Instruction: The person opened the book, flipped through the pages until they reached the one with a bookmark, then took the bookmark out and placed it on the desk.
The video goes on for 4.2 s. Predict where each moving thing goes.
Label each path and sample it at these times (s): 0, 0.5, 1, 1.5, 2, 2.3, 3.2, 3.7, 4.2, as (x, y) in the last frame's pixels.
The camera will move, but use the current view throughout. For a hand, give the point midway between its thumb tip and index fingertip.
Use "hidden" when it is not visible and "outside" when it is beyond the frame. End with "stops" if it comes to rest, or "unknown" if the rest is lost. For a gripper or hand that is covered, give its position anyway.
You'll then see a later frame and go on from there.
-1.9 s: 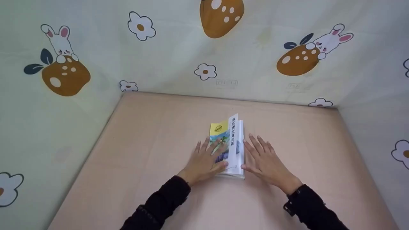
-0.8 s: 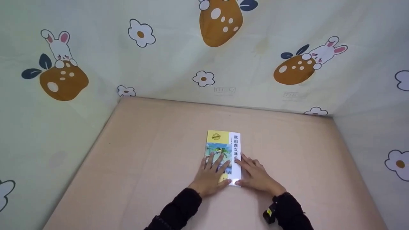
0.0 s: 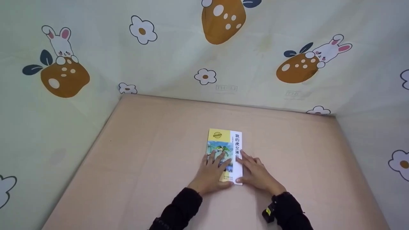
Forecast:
paperback book with yellow and white cover: (225, 156) (224, 156) (225, 156) (225, 156) (225, 156) (225, 156) (224, 154) (213, 153) (212, 154)
left hand: (229, 172) (229, 175) (230, 174) (230, 172) (226, 164) (223, 158) (207, 153) (208, 155) (210, 163)
right hand: (233, 171) (233, 171) (234, 170) (233, 167) (236, 158) (237, 161) (232, 166) stops

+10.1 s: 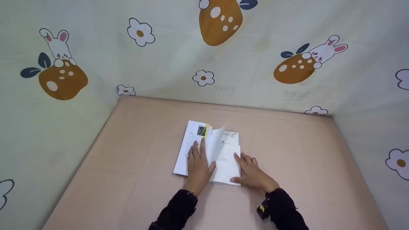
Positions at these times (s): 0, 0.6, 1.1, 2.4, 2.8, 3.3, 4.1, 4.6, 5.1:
left hand: (206, 152) (197, 148) (204, 159) (221, 170) unknown

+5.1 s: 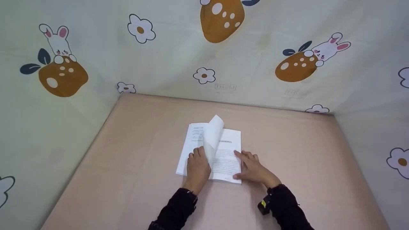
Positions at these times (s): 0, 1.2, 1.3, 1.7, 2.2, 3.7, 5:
left hand: (200, 155) (200, 155) (202, 154) (206, 156) (212, 161) (217, 169) (203, 159)

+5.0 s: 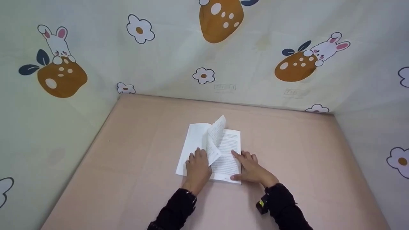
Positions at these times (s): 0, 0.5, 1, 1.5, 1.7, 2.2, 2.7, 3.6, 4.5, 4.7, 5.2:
left hand: (202, 160) (199, 153) (201, 155) (205, 155) (206, 157) (211, 159) (217, 164) (217, 165) (217, 166) (217, 166) (214, 160)

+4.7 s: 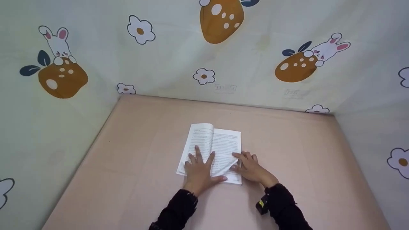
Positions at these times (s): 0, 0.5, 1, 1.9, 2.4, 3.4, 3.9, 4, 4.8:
left hand: (217, 166) (214, 160) (205, 155) (201, 154) (201, 156) (207, 158) (211, 161) (212, 161) (219, 166)

